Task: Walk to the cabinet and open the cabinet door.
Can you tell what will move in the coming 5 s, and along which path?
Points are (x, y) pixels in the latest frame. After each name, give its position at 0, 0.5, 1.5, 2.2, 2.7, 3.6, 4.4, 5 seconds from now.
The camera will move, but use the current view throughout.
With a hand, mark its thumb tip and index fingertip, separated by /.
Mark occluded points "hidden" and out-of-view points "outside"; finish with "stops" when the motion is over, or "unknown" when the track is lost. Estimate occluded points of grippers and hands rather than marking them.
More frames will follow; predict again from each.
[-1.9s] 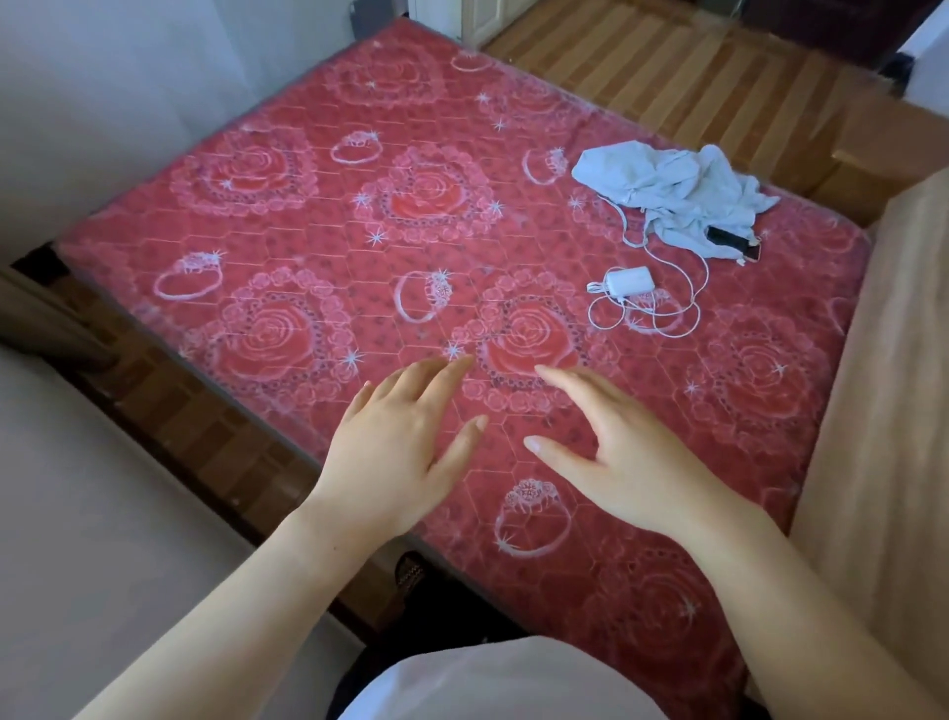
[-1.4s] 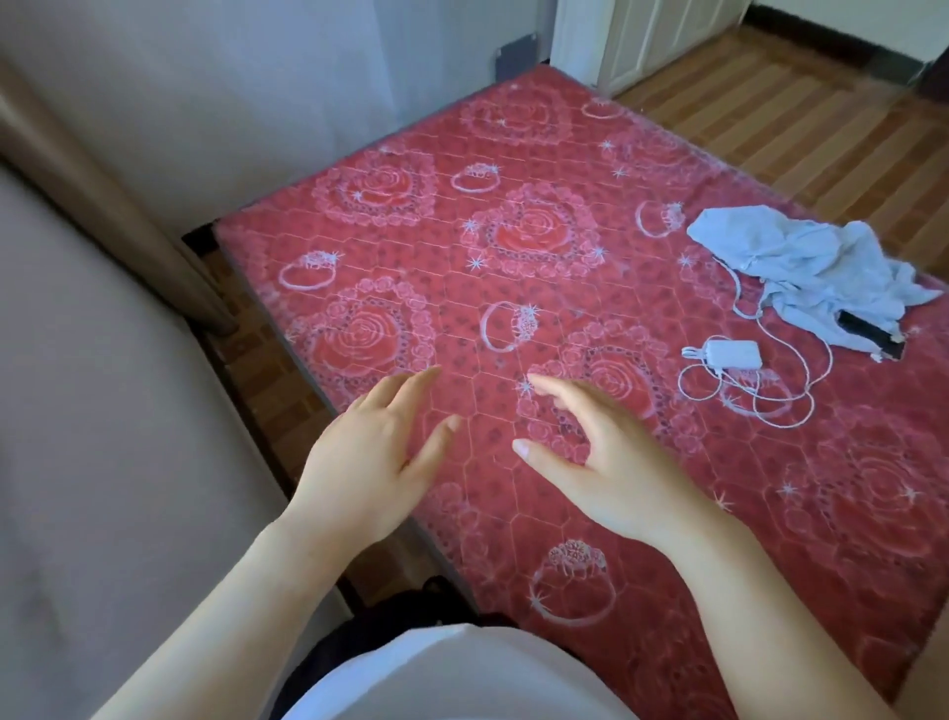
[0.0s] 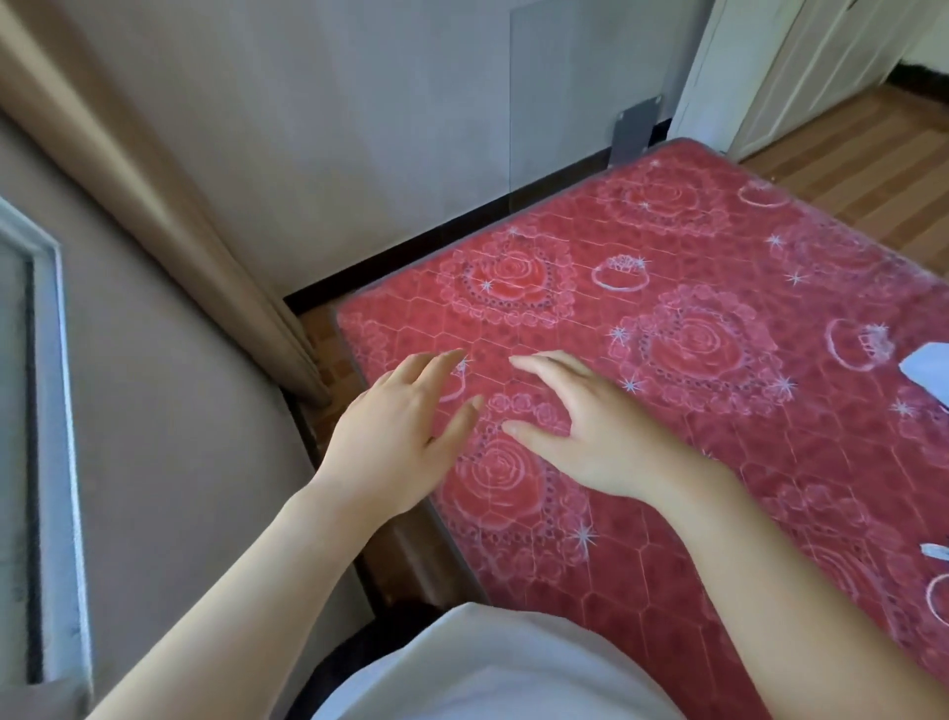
left hand: (487, 396)/(475, 339) (388, 261)/(389, 239) (335, 133)/(352, 127) (293, 56)/(323, 65) (302, 54)/(324, 53) outside outside outside
right hand: (500, 418)/(502, 347) (416, 289)/(428, 249) (343, 134)/(367, 115) (299, 73)/(328, 59) (304, 71)/(330, 58) (216, 16)/(237, 9) (330, 0)/outside outside

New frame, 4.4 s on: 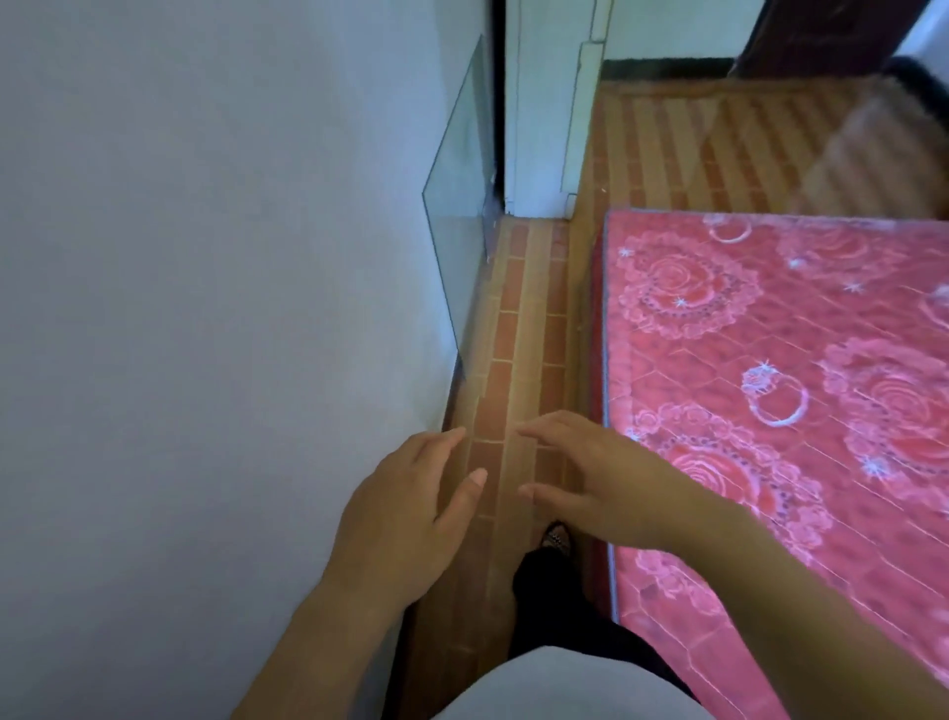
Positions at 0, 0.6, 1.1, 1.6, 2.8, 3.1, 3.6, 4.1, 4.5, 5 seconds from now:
left hand: (484, 472)/(475, 414) (668, 180)/(657, 176) (603, 83)/(603, 82) (568, 4)/(568, 9) outside outside outside outside outside outside
right hand: (516, 488)/(507, 420) (693, 215)/(692, 185) (617, 108)/(622, 89) (575, 32)/(576, 17) outside outside outside outside outside outside

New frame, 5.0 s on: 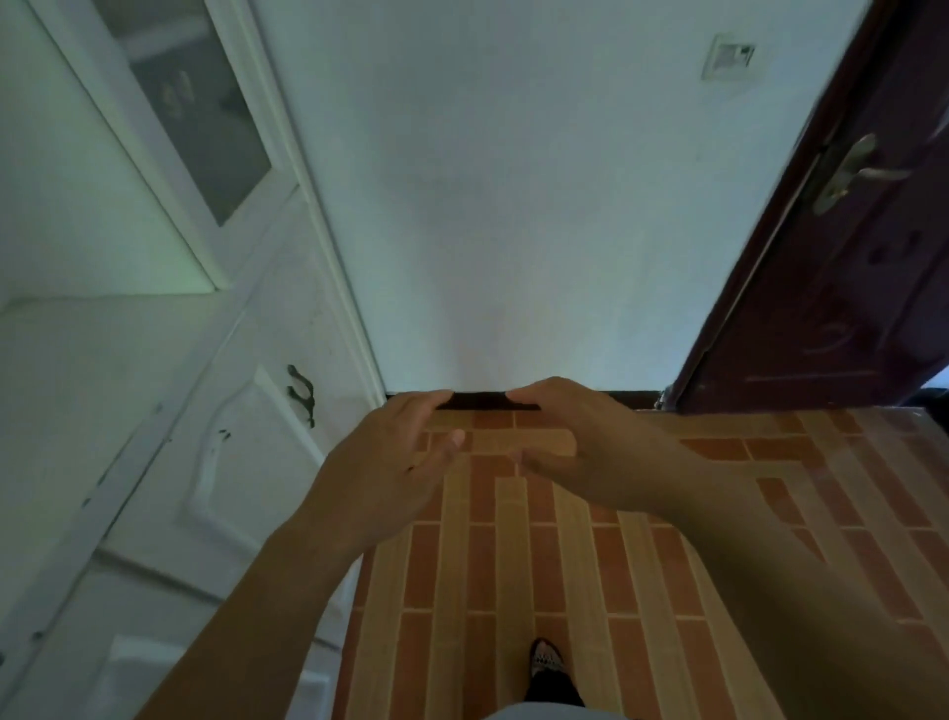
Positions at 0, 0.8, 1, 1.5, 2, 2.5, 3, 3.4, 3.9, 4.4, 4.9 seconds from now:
white cabinet door with glass pane: (181, 89) (181, 89) (181, 89) (181, 89) (181, 89) (181, 89) (181, 89) (181, 89) (181, 89) outside outside
left hand: (462, 427)/(456, 383) (298, 177)/(281, 167) (250, 138)/(229, 131) (165, 31)/(123, 3) outside outside outside outside outside outside outside
right hand: (507, 446)/(498, 385) (327, 192)/(313, 164) (280, 156)/(264, 125) (178, 47)/(142, 12) outside outside outside outside outside outside outside

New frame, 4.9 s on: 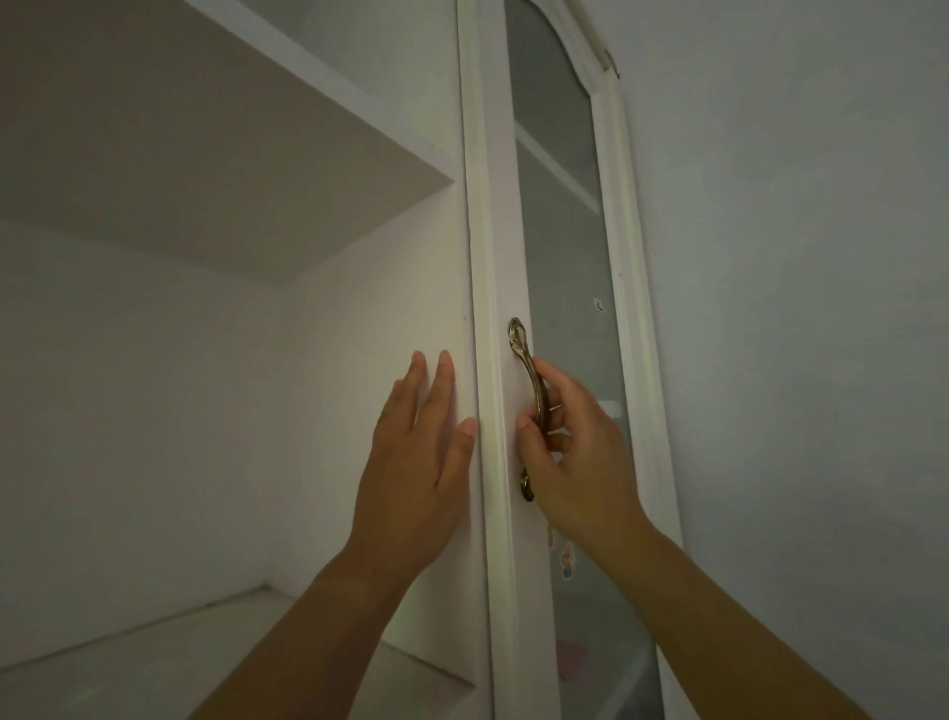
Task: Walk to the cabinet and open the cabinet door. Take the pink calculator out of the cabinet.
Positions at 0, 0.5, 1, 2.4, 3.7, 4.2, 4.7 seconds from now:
white cabinet door with glass pane: (571, 379) (572, 381) (582, 372) (697, 381) (842, 393) (839, 387) (830, 394)
left hand: (474, 421)/(444, 350) (479, 419)/(445, 350) (479, 420)/(447, 351) (633, 448)/(614, 367) outside outside outside
right hand: (515, 411)/(526, 357) (513, 420)/(535, 357) (560, 414)/(573, 353) (790, 407)/(796, 334) outside outside outside

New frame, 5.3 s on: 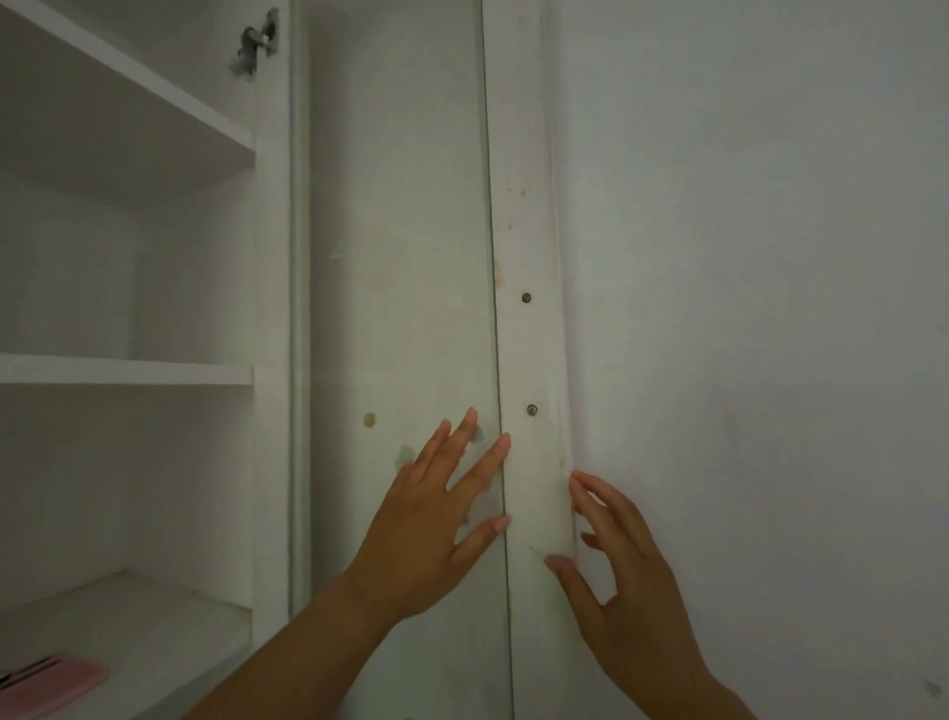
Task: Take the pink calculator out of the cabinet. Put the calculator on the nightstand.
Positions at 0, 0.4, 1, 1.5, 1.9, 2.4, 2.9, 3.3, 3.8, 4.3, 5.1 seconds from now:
white cabinet door with glass pane: (423, 359) (400, 375) stops
pink calculator: (47, 686) (47, 686) (47, 686) (47, 686) (47, 686) (39, 686) (71, 703) (74, 710) (77, 719) outside hidden
left hand: (510, 513)/(504, 435) (350, 532)/(381, 456) outside outside outside/(26, 565) outside outside outside outside outside unknown
right hand: (541, 554)/(557, 477) (404, 543)/(421, 476) outside outside/(29, 573) (63, 623)/(78, 575) (15, 689)/(40, 617) (58, 705)/(82, 637) outside/(65, 683) outside/(69, 713) outside unknown

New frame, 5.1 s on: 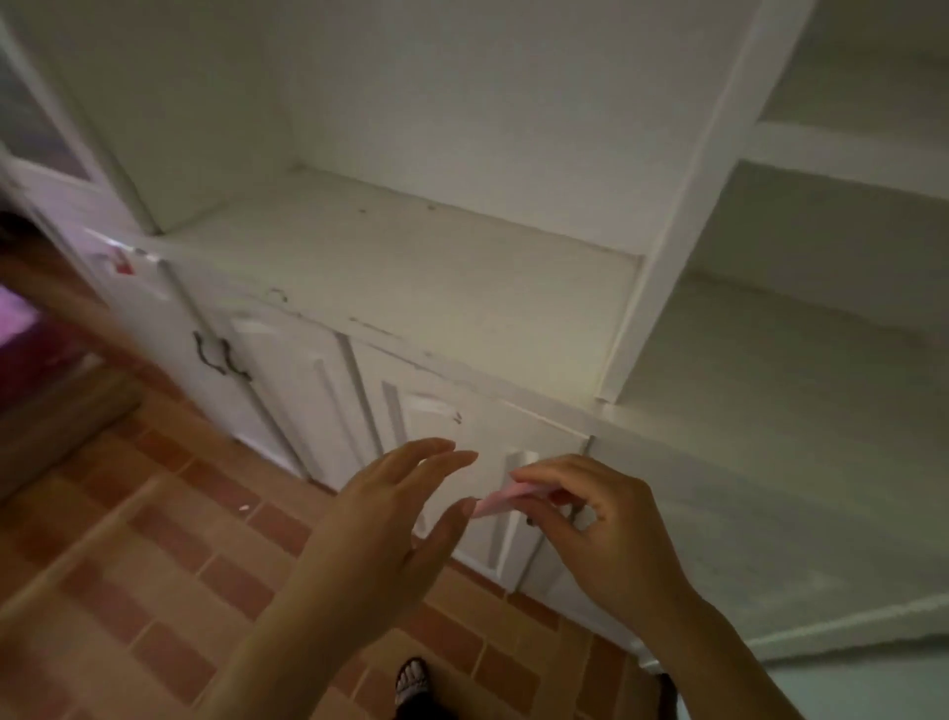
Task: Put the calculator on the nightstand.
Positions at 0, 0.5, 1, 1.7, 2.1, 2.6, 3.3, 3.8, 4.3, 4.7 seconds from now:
pink calculator: (515, 496) (170, 622) outside outside outside hidden hidden hidden hidden hidden
left hand: (478, 504)/(487, 447) (65, 708)/(103, 619) outside outside unknown
right hand: (508, 501)/(503, 469) (134, 642)/(129, 614) outside outside unknown

